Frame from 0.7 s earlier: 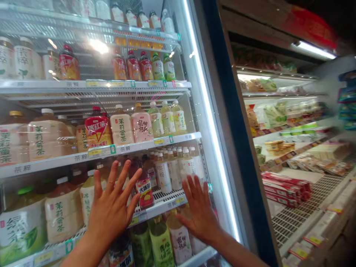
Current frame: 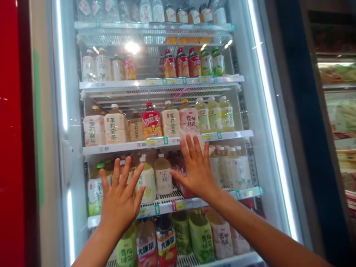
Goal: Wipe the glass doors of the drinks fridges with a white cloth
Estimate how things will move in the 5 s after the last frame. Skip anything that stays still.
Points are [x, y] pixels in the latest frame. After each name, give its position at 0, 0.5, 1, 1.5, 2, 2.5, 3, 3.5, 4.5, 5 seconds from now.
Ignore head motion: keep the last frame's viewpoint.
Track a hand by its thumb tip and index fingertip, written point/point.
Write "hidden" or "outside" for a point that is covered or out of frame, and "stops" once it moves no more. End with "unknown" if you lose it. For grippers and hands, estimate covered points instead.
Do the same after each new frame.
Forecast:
white cloth: [192, 143] [164, 207] [196, 223] [234, 190] [243, 196] [219, 242] [181, 199] [183, 199] [257, 203] [275, 177]
left hand: [142, 185]/[142, 165] [130, 206]/[123, 184] [173, 240]/[172, 218] [193, 236]/[193, 216] [193, 233]/[193, 216] [185, 242]/[182, 221] [158, 242]/[151, 226] [157, 245]/[151, 229] [204, 227]/[207, 209] [200, 229]/[203, 212]
right hand: [168, 172]/[182, 142] [138, 241]/[142, 198] [182, 240]/[187, 218] [217, 219]/[231, 201] [222, 219]/[238, 200] [197, 250]/[206, 224] [169, 231]/[175, 207] [168, 241]/[176, 213] [238, 216]/[252, 198] [253, 198]/[271, 183]

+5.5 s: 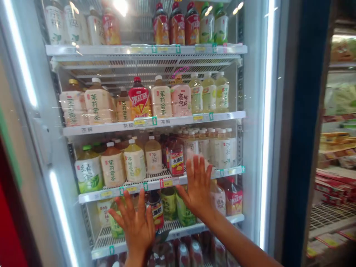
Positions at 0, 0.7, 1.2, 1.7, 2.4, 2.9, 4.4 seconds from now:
white cloth: [195, 159] [119, 153] [114, 125] [131, 147] [164, 128] [148, 129] [178, 87]
left hand: [146, 207]/[141, 194] [93, 219]/[83, 205] [90, 208]/[78, 197] [133, 170]/[121, 148] [175, 157]/[180, 129] [162, 159]/[166, 125] [192, 127]/[188, 93]
right hand: [176, 189]/[188, 166] [117, 199]/[103, 171] [119, 177]/[101, 147] [133, 180]/[115, 156] [195, 144]/[197, 116] [198, 144]/[203, 117] [228, 137]/[233, 110]

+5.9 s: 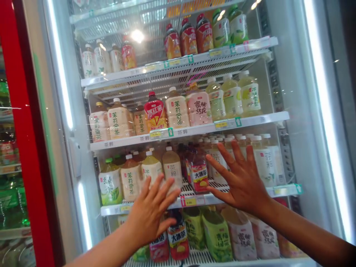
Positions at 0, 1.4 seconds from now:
white cloth: [161, 188] [198, 146]
left hand: [176, 217]/[180, 182] [205, 180]/[222, 149]
right hand: [205, 183]/[208, 157] [252, 163]/[267, 135]

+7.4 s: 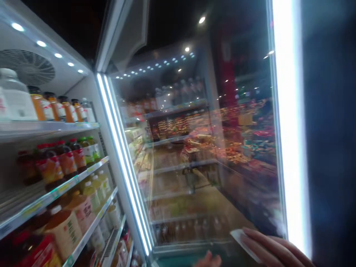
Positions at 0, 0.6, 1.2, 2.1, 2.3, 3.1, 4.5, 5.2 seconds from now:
white cloth: hidden hidden [159, 136] [140, 127] [139, 138] [172, 163] [174, 169] [149, 151]
glass fridge door: hidden [206, 140] [198, 142] stops

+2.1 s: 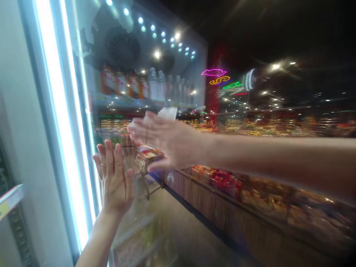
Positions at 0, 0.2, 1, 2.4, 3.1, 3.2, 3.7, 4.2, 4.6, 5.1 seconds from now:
white cloth: [166, 116] [147, 142] [305, 212] [285, 220] [159, 170] [150, 206] [222, 185] outside outside [254, 129]
left hand: [131, 169]/[120, 147] [120, 171]/[104, 148] [211, 223]/[217, 199] [201, 246]/[207, 219] [132, 237]/[122, 215] [132, 237]/[121, 215] [172, 231]/[168, 206] [238, 218]/[253, 192] [227, 196]/[253, 173] [176, 177]/[196, 151]
right hand: [150, 181]/[133, 143] [136, 183]/[117, 147] [240, 218]/[263, 180] [242, 223]/[245, 189] [142, 217]/[131, 185] [141, 232]/[124, 202] [195, 227]/[183, 193] [336, 212]/outside [328, 211]/outside [225, 176]/[205, 130]

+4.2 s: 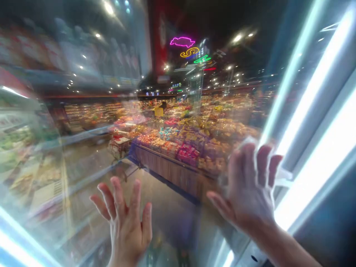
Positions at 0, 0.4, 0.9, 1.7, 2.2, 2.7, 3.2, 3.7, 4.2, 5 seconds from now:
white cloth: [264, 163] [239, 151] [115, 115] outside hidden hidden hidden hidden outside [1, 35]
left hand: [144, 201]/[139, 183] [129, 186]/[126, 166] [47, 185]/outside outside outside unknown
right hand: [208, 183]/[235, 150] [198, 186]/[213, 144] [91, 176]/[59, 121] outside [62, 38]/outside unknown

